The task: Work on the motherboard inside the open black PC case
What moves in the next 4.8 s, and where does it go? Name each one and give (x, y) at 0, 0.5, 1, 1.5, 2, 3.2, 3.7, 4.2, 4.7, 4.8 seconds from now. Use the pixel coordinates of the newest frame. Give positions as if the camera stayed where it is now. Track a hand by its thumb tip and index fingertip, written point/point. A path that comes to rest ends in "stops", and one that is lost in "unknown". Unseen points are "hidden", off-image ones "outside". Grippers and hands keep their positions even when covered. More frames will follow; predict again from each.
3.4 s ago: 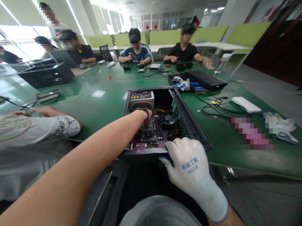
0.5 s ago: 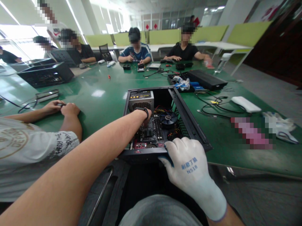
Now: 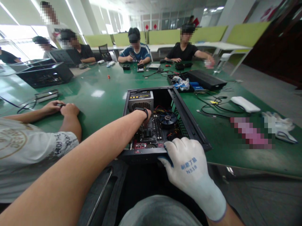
open black PC case: (162, 124) (163, 125) (162, 124) (162, 124) (163, 125) (160, 122) (155, 95) (152, 84) (152, 86) (152, 87)
left hand: (146, 129)/(146, 121) (146, 130)/(146, 121) (145, 129)/(146, 121) (147, 129)/(146, 121) (145, 130)/(146, 121) (164, 100)/(158, 104) (143, 91)/(141, 98) (141, 103)/(136, 109) (143, 107)/(140, 107) (143, 104)/(141, 103)
right hand: (163, 156)/(167, 148) (163, 156)/(167, 148) (163, 156)/(167, 148) (163, 156)/(167, 148) (163, 156)/(167, 148) (161, 149)/(169, 146) (155, 104)/(161, 99) (155, 88)/(157, 83) (154, 91)/(156, 85) (154, 93)/(156, 88)

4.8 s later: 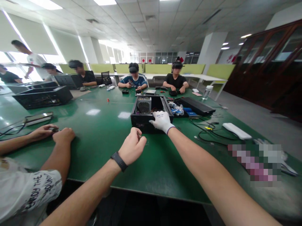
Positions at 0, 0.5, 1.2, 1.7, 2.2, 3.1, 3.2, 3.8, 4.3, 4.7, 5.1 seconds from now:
open black PC case: (151, 115) (158, 136) (165, 163) stops
left hand: (143, 136)/(141, 135) (155, 133)/(152, 126) (147, 161)/(148, 149) (149, 162)/(147, 149) unknown
right hand: (153, 120)/(154, 115) (156, 152)/(163, 145) (169, 210)/(177, 203) stops

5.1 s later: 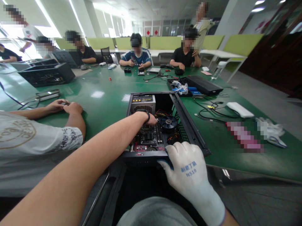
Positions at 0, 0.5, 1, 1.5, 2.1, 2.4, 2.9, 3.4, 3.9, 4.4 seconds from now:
open black PC case: (164, 127) (160, 121) (152, 93) (150, 87) (150, 88) (153, 94) (157, 111) (163, 128) stops
left hand: (156, 124)/(151, 124) (159, 98)/(154, 105) (144, 94)/(143, 101) (141, 103)/(140, 108) (139, 101)/(138, 106) (139, 90)/(138, 92) (152, 110)/(150, 106) (148, 129)/(149, 123) (147, 133)/(147, 124) (147, 133)/(148, 123)
right hand: (162, 159)/(169, 154) (161, 137)/(168, 134) (154, 99)/(158, 94) (153, 90)/(155, 86) (152, 92)/(155, 88) (151, 102)/(157, 98) (159, 128)/(164, 123) (165, 160)/(170, 154) stops

